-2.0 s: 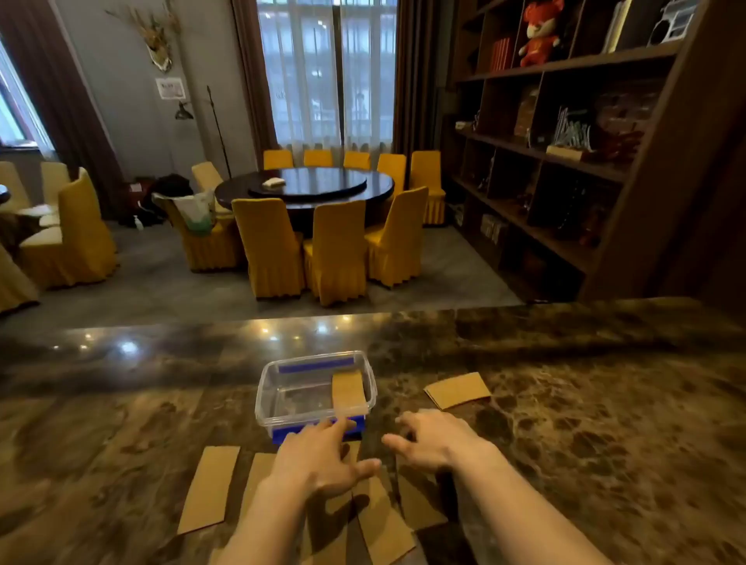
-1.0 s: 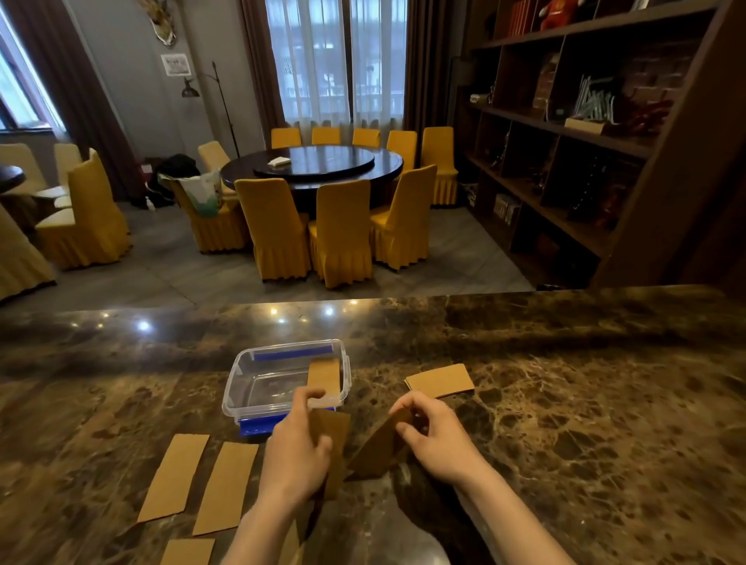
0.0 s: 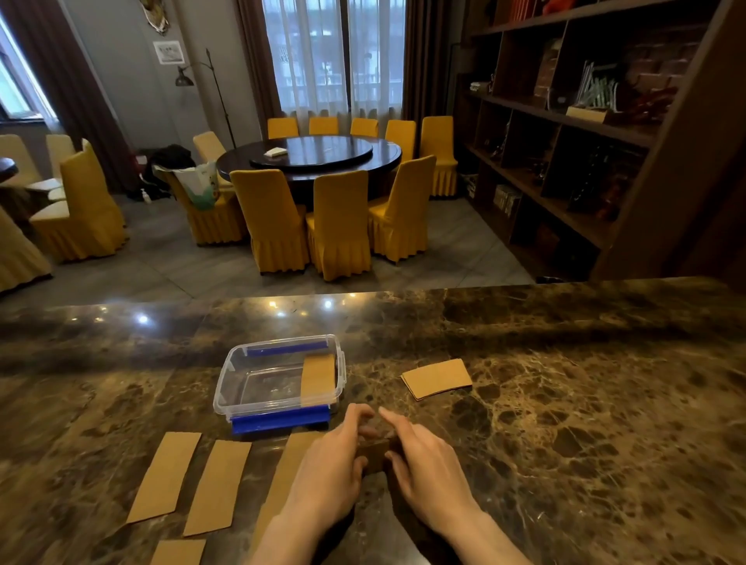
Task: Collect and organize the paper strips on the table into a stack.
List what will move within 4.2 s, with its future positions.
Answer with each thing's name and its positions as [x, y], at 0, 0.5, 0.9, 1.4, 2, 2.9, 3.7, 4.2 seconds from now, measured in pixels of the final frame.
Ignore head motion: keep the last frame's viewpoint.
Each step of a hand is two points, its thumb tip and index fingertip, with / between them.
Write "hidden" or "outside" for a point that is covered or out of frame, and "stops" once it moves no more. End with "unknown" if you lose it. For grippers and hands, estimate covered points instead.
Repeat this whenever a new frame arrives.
stack of brown paper strips: [374, 450] [357, 457] [348, 458] [342, 469] [344, 463] [335, 457] [333, 443] [320, 452]
brown paper strip: [286, 480] [286, 480] [307, 451] [326, 444] hidden hidden hidden hidden
brown paper strip: hidden hidden hidden [281, 553] [282, 539] [289, 420] hidden hidden
brown paper strip: [218, 486] [218, 486] [218, 486] [218, 486] [218, 486] [218, 486] [218, 486] [239, 471]
left hand: [366, 459]/[374, 409] [348, 470]/[354, 444] [327, 480]/[298, 430] [310, 462]/[326, 428] [312, 521]/[280, 466] [295, 416]/[291, 392] [305, 435]/[280, 403] [258, 492]/[221, 440]
right hand: [389, 450]/[379, 406] [382, 454]/[373, 441] [377, 452]/[369, 444] [370, 459]/[362, 450] [367, 459]/[364, 442] [352, 448]/[345, 435] [333, 441]/[337, 406] [329, 445]/[325, 409]

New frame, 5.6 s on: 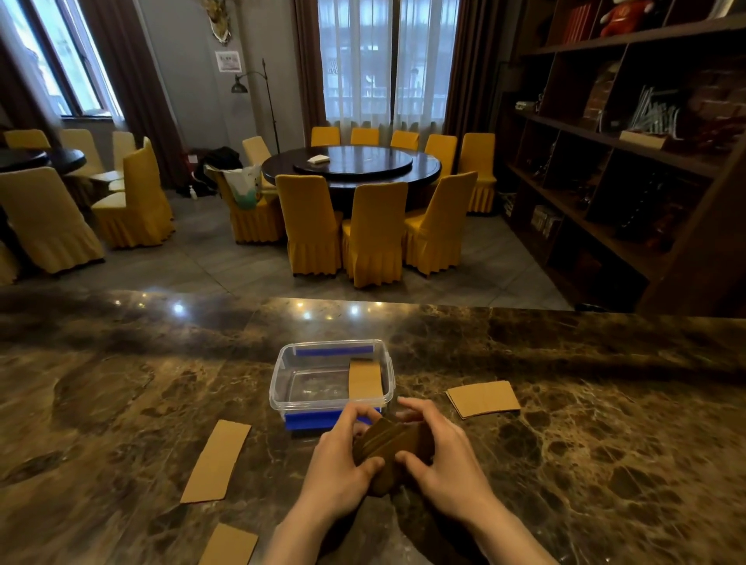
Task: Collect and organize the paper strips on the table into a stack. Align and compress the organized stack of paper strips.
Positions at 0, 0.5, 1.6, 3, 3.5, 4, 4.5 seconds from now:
stack of brown paper strips: [392, 450] [351, 455] [286, 466] [382, 429] [492, 394] [493, 401] [498, 399]
left hand: [385, 460]/[383, 416] [274, 436]/[262, 415] [256, 469]/[264, 439] [369, 446]/[372, 392] [483, 406]/[467, 362] [485, 409]/[464, 368] [489, 419]/[485, 391]
right hand: [398, 458]/[394, 403] [369, 446]/[365, 406] [304, 462]/[300, 436] [390, 438]/[389, 400] [497, 404]/[502, 370] [493, 396]/[503, 374] [500, 408]/[512, 358]

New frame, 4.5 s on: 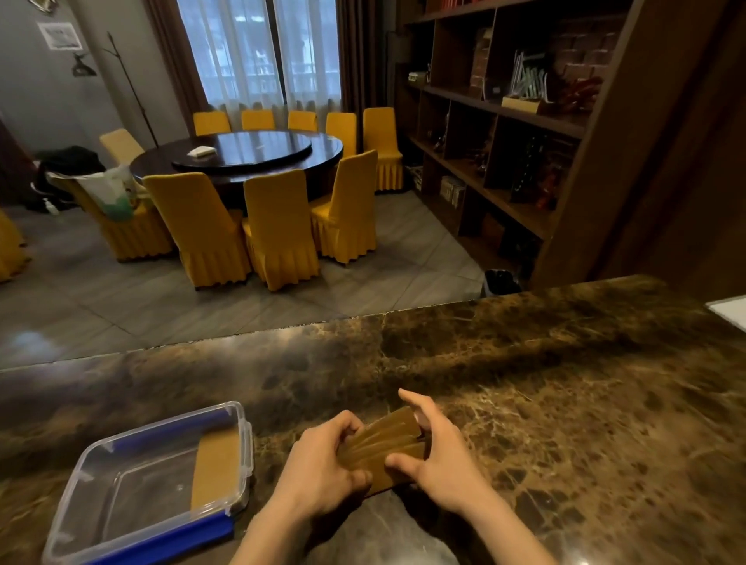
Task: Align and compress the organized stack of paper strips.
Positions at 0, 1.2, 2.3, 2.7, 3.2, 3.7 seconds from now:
stack of brown paper strips: [382, 451] outside outside outside [246, 535] [248, 556]
left hand: [373, 482]/[366, 445] outside/[230, 521] [216, 529]/[237, 524] outside/[271, 550] outside/[252, 505] outside/[249, 529]
right hand: [387, 461]/[395, 392] [320, 529]/[289, 526] [302, 509]/[286, 532] [280, 526]/[286, 546] outside/[226, 514] [256, 528]/[244, 524]

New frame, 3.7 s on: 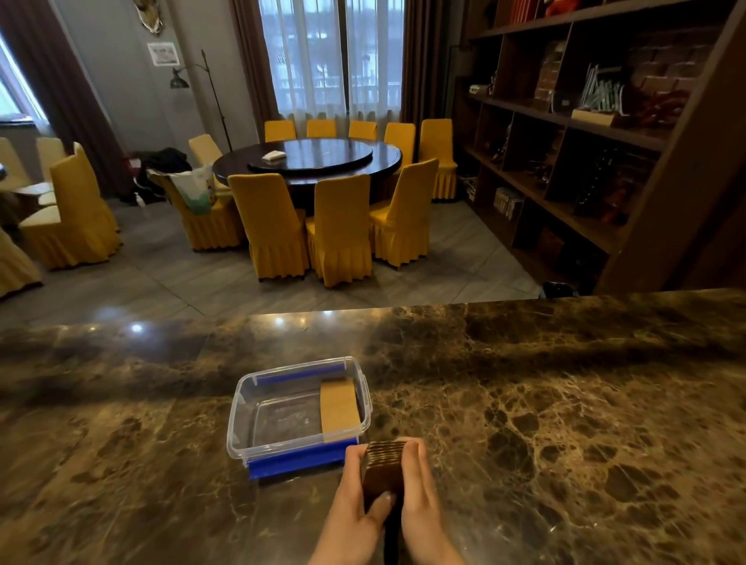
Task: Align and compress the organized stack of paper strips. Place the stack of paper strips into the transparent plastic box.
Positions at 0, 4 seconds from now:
stack of brown paper strips: [384, 468] [299, 416]
left hand: [396, 504]/[383, 449] [297, 419]/[283, 397]
right hand: [396, 444]/[380, 444] [292, 409]/[303, 388]

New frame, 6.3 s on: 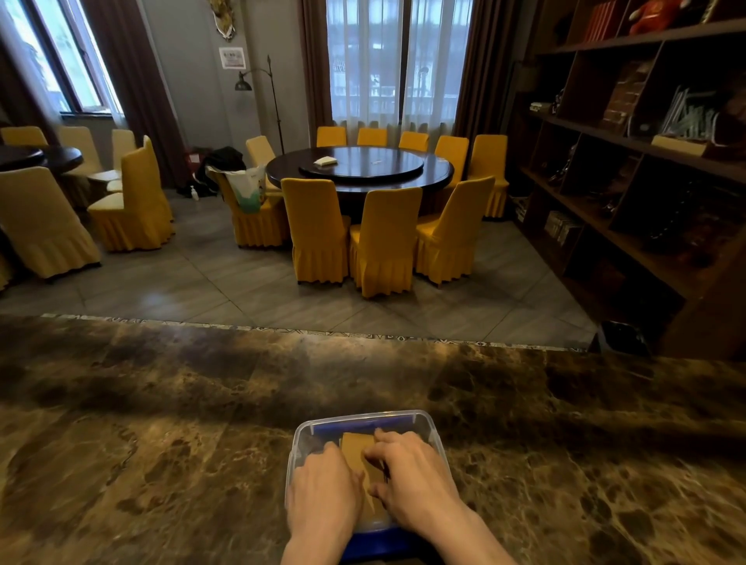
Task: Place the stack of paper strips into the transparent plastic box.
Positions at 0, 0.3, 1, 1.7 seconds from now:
left hand: [355, 453]/[342, 446] [353, 451]/[332, 441] [365, 456]/[357, 458] [366, 442]/[358, 452]

